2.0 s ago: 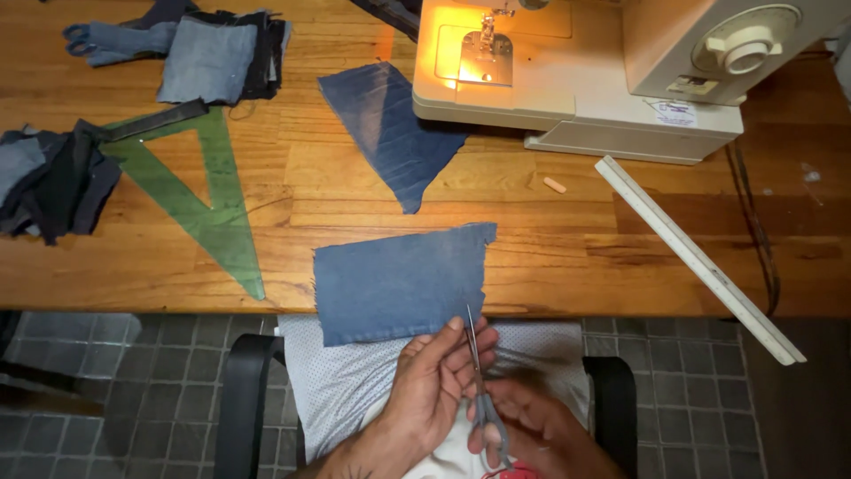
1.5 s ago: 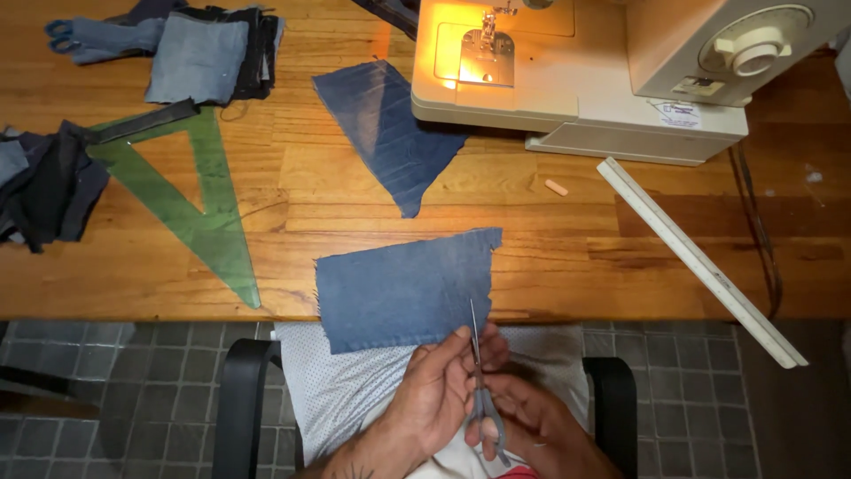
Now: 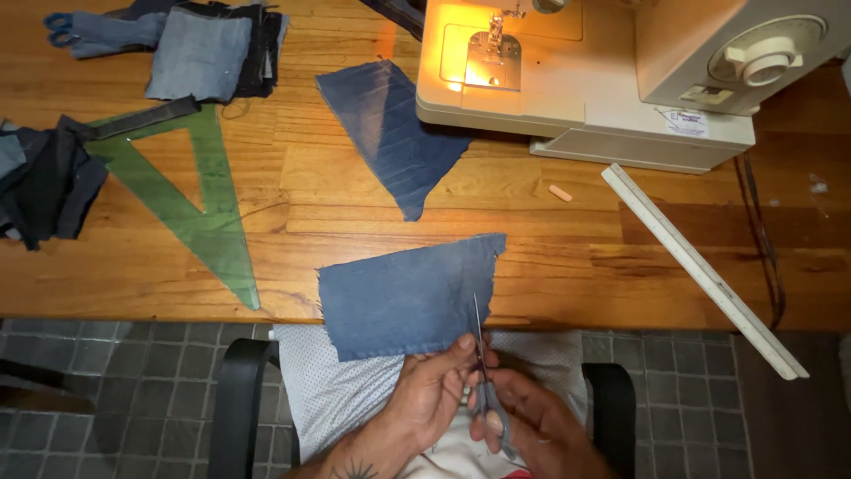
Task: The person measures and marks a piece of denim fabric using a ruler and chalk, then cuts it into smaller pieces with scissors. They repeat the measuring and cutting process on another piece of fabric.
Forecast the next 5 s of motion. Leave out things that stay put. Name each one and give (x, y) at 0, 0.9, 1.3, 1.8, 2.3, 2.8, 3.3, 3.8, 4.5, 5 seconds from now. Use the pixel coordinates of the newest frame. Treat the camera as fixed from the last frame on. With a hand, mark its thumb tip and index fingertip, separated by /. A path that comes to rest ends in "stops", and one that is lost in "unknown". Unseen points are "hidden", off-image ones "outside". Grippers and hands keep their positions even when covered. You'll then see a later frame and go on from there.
grey-handled scissors: (484, 379) (483, 366) (484, 359) (484, 342) (484, 330) (488, 323) (493, 321) (493, 310) (496, 296) (526, 273)
rectangular denim piece: (404, 301) (396, 299) (396, 302) (394, 305) (393, 302) (380, 305) (395, 292) (400, 290) (403, 293) (408, 292)
left hand: (473, 338)/(484, 359) (472, 342)/(466, 367) (477, 350)/(463, 376) (474, 353)/(476, 365) (469, 353)/(481, 346) (461, 274)/(479, 222) (466, 278)/(499, 252) (471, 284)/(505, 254) (471, 281)/(509, 257) (473, 271)/(507, 247)
right hand: (488, 415)/(466, 389) (486, 400)/(467, 368) (488, 388)/(475, 366) (484, 368)/(469, 350) (485, 358)/(470, 331) (492, 358)/(479, 331) (489, 370)/(479, 328) (493, 350)/(483, 316) (515, 317)/(485, 303) (532, 313)/(521, 279)

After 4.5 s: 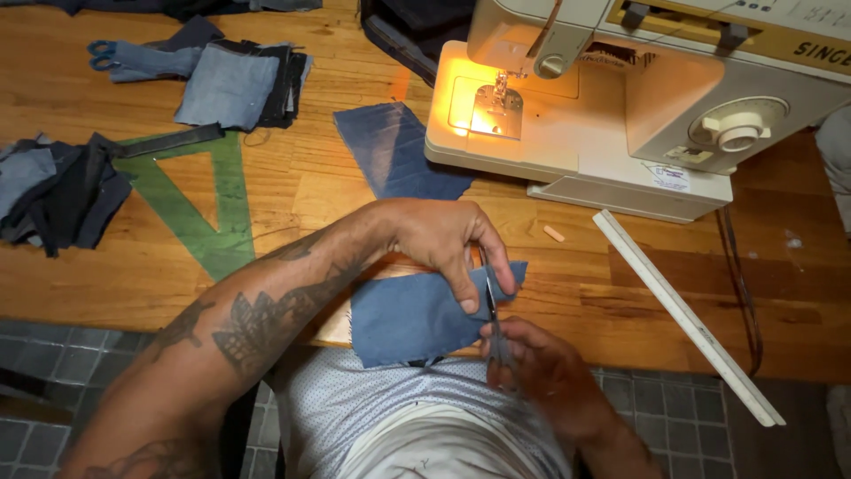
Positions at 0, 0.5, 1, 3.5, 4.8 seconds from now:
grey-handled scissors: (495, 327) (525, 306) (608, 287) (615, 293) (615, 293)
rectangular denim piece: (418, 319) (419, 319) (419, 292) (419, 292) (418, 316)
small denim offcut: hidden (502, 287) (413, 202) (328, 12) (328, 12)
left hand: (473, 312)/(510, 290) (475, 302)/(508, 280) (410, 190)/(418, 180) (349, 354)/(355, 265) (413, 274)/(419, 266)
right hand: (513, 348)/(484, 333) (529, 346)/(520, 312) (623, 320)/(619, 300) (572, 432)/(601, 422) (431, 295)/(431, 298)

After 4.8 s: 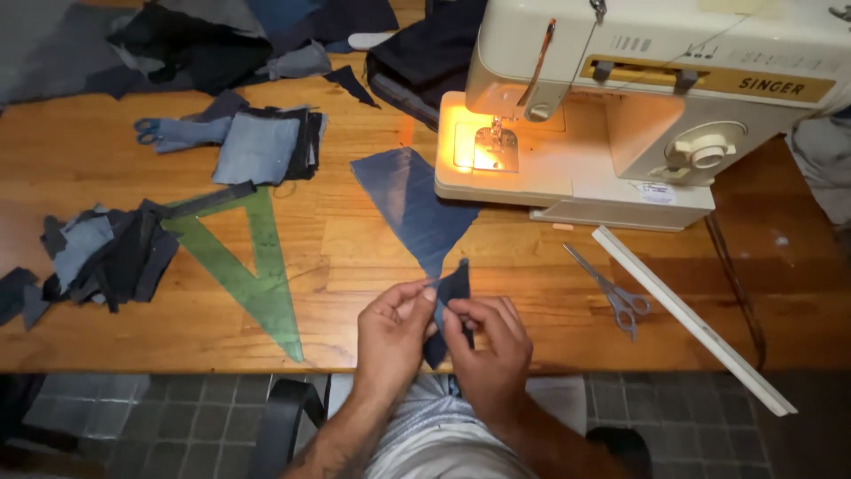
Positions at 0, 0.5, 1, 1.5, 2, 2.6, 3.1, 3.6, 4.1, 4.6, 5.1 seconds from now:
grey-handled scissors: (612, 291) (612, 291) (612, 291) (612, 291) (615, 296) (613, 339) (539, 411) (512, 409) (507, 375) (504, 374) (508, 356)
rectangular denim piece: (449, 313) (453, 311) (455, 332) (456, 309) (437, 288) (444, 286) (453, 284) (457, 290) (462, 298) (459, 297) (466, 300)
left hand: (432, 292)/(436, 284) (432, 295)/(446, 291) (438, 302)/(433, 280) (446, 281)/(447, 273) (441, 288)/(425, 251) (458, 300)/(441, 249) (471, 314)/(431, 235) (475, 322)/(432, 238) (484, 336)/(435, 238) (483, 338)/(431, 227) (489, 344)/(439, 223)
right hand: (451, 307)/(452, 309) (447, 314)/(449, 313) (488, 313)/(476, 278) (473, 318)/(476, 303) (626, 322)/(630, 300) (632, 371)/(623, 333) (569, 457)/(524, 441) (516, 464)/(488, 451) (548, 432)/(483, 407) (527, 436)/(489, 405) (488, 409)/(489, 398)

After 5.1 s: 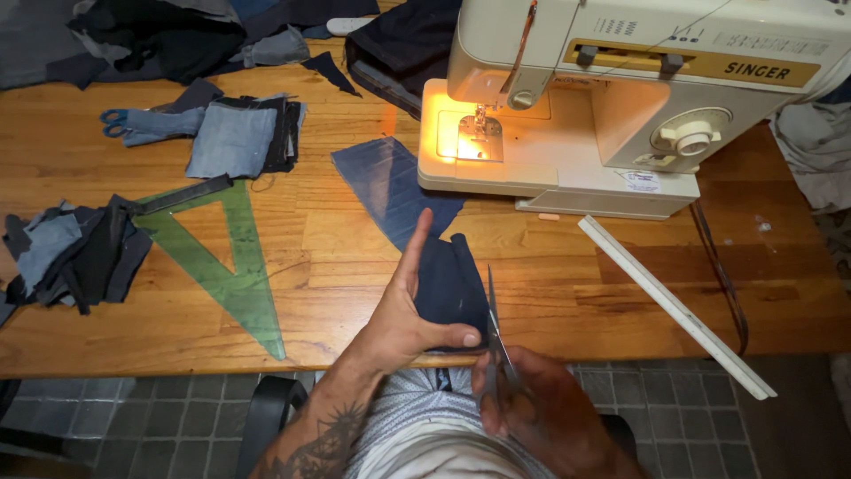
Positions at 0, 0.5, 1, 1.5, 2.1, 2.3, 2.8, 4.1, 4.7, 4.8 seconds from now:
grey-handled scissors: (497, 347) (496, 329) (497, 318) (500, 298) (598, 289) (636, 287) stops
rectangular denim piece: (451, 293) (453, 290) (453, 289) (456, 290) (411, 286) (400, 285) (293, 224) (265, 216) stops
tapered blue denim piece: (392, 193) (392, 193) (392, 193) (392, 193) (392, 193) (392, 193) (391, 193) (437, 288) stops
green triangular ruler: (219, 250) (219, 250) (219, 250) (219, 250) (219, 250) (219, 250) (219, 250) (219, 250) (150, 225) (134, 228)
narrow dark denim strip: (182, 193) (182, 193) (182, 193) (182, 193) (182, 193) (182, 193) (182, 193) (182, 193) (162, 182) (167, 183)
left hand: (479, 335)/(426, 212) (478, 331)/(429, 209) (475, 333)/(432, 211) (476, 342)/(440, 217) (429, 317)/(392, 224) (402, 290)/(370, 223) (292, 223)/(262, 160) (376, 342)/(311, 264) (155, 336)/(186, 298) (194, 321)/(179, 314)
right hand: (478, 400)/(479, 389) (500, 383)/(482, 351) (515, 368)/(480, 335) (507, 343)/(482, 308) (599, 322)/(603, 292) (655, 320)/(654, 316) (412, 300)/(414, 246) (527, 324)/(526, 308) (512, 309)/(508, 296) (516, 309)/(511, 298)

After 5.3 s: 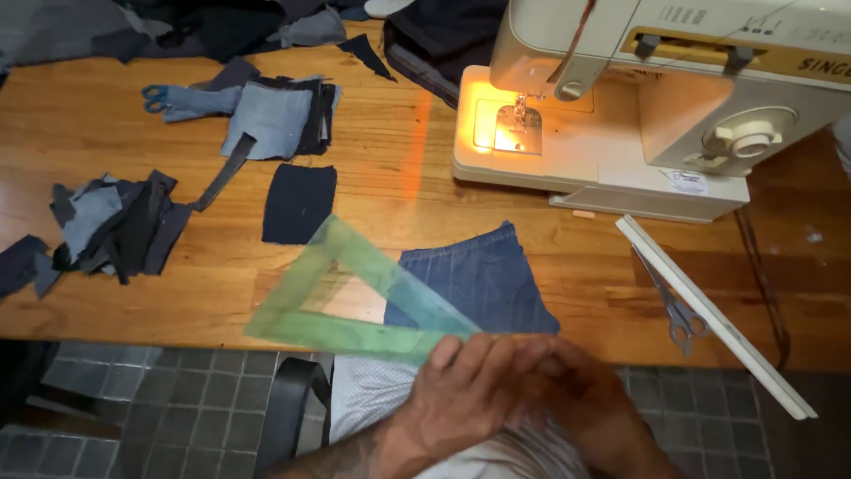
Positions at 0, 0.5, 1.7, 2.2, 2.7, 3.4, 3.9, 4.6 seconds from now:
green triangular ruler: (348, 295) (510, 261) (451, 314) (448, 312) (448, 310) (456, 307) stops
left hand: (538, 387)/(542, 342) (490, 401)/(481, 338) (477, 396)/(486, 323) (478, 386)/(485, 318) (479, 382)/(484, 318) (457, 375)/(426, 318) (477, 377)/(472, 310) (482, 375)/(481, 304)
right hand: (524, 375)/(512, 354) (681, 306)/(666, 284) (599, 336)/(588, 329) (587, 322)/(583, 328) (586, 316)/(596, 326) (545, 346)/(543, 327) (677, 295)/(678, 283) (728, 301)/(726, 283)

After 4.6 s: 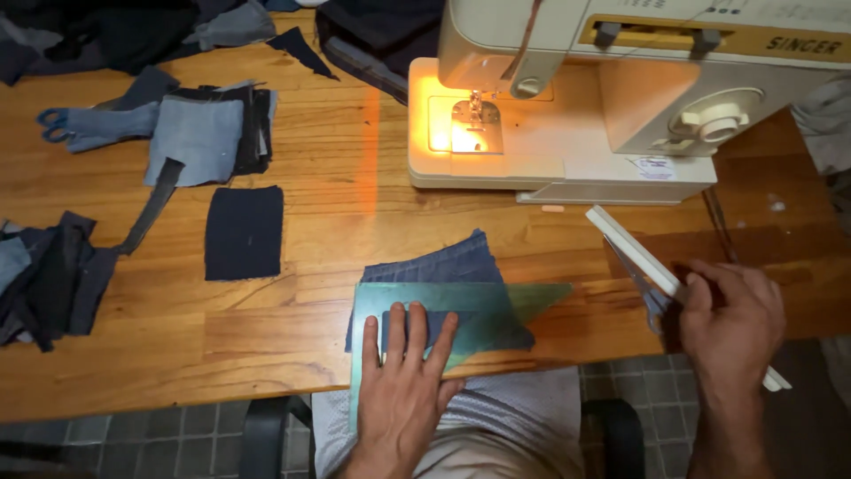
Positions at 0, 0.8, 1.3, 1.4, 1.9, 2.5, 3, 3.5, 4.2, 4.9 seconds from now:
grey-handled scissors: (645, 293) (645, 293) (645, 293) (645, 293) (645, 293) (645, 293) (645, 293) (657, 302) (644, 334) outside
tapered blue denim piece: (440, 298) (440, 298) (440, 298) (440, 298) (440, 298) (440, 298) (440, 298) (440, 298) (421, 296) (395, 322)
green triangular ruler: (428, 327) (435, 326) (432, 326) (432, 326) (429, 328) (432, 326) (313, 317) (218, 282) (215, 291) (215, 291)
small orange chalk: (552, 208) (553, 207) (473, 252) (432, 270) (366, 279) (478, 269) (567, 262) stops
left hand: (463, 387)/(453, 317) (463, 382)/(450, 306) (466, 383)/(449, 306) (467, 385)/(451, 308) (458, 385)/(453, 304) (465, 391)/(450, 308) (308, 364)/(318, 317) (284, 308)/(248, 275) (379, 300)/(370, 310) (426, 393)/(423, 401)
right hand: (699, 282)/(695, 263) (564, 216)/(572, 216) (468, 261)/(470, 248) (433, 276)/(424, 268) (374, 286)/(364, 280) (523, 279)/(537, 289) (683, 282)/(677, 274) (654, 326)/(657, 308) (670, 371)/(652, 318) outside/(518, 472)

